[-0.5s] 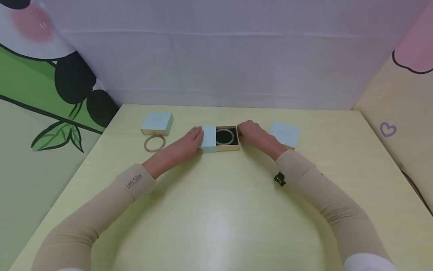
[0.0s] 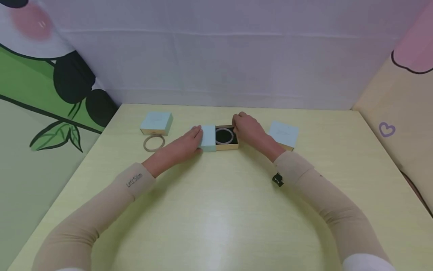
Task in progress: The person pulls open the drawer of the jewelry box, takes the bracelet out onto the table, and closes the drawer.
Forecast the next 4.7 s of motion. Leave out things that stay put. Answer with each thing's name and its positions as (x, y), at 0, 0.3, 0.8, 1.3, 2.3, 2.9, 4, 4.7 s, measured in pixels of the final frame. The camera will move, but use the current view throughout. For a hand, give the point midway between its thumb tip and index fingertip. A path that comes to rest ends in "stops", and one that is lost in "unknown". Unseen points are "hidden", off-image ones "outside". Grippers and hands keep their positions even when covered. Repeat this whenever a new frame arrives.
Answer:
pale bangle bracelet: (224, 135) hidden hidden hidden (225, 134) (227, 134) (212, 163) (212, 164)
right hand: (228, 129) (212, 134) (211, 136) (213, 138) (214, 139) (217, 136) (201, 165) (202, 167)

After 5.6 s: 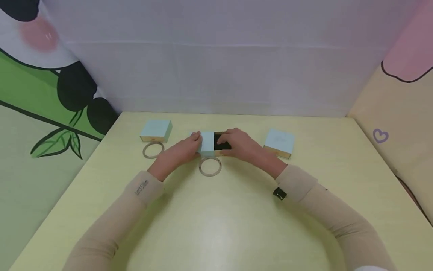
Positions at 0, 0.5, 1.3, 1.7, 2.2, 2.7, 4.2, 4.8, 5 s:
light blue jewelry box: (211, 144) (212, 143) (211, 144) (208, 143) (205, 143) (204, 143) (207, 136) (204, 123) (203, 121)
pale bangle bracelet: (210, 166) (210, 166) (210, 166) (210, 166) (210, 166) (210, 166) (213, 160) (208, 142) (208, 138)
left hand: (195, 145) (195, 146) (196, 145) (196, 145) (196, 145) (199, 144) (208, 143) (206, 126) (206, 123)
right hand: (214, 149) (229, 141) (226, 143) (221, 142) (212, 142) (211, 144) (227, 141) stops

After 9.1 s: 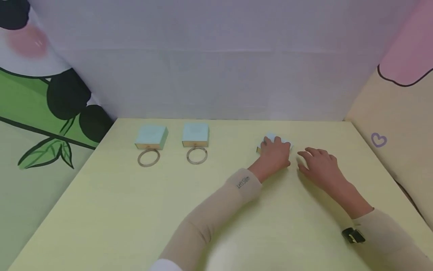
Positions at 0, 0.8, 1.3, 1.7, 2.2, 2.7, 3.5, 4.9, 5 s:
light blue jewelry box: (274, 148) (270, 147) (270, 147) (268, 146) (268, 148) (268, 145) (267, 146) (262, 143) (261, 142)
left hand: (280, 154) (270, 152) (273, 153) (278, 148) (276, 147) (265, 152) (263, 153) (268, 146) (265, 144)

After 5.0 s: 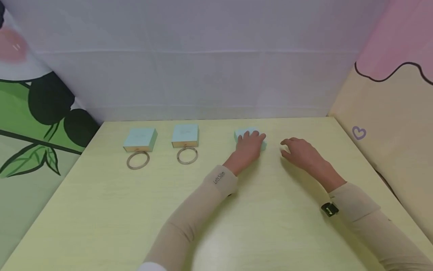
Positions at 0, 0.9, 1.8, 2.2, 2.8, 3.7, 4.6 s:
left hand: (254, 142) (246, 141) (243, 138) (244, 138) (244, 139) (243, 135) (243, 135)
right hand: (276, 147) (265, 144) (253, 137) (253, 138) (254, 136) (275, 138) (256, 135)

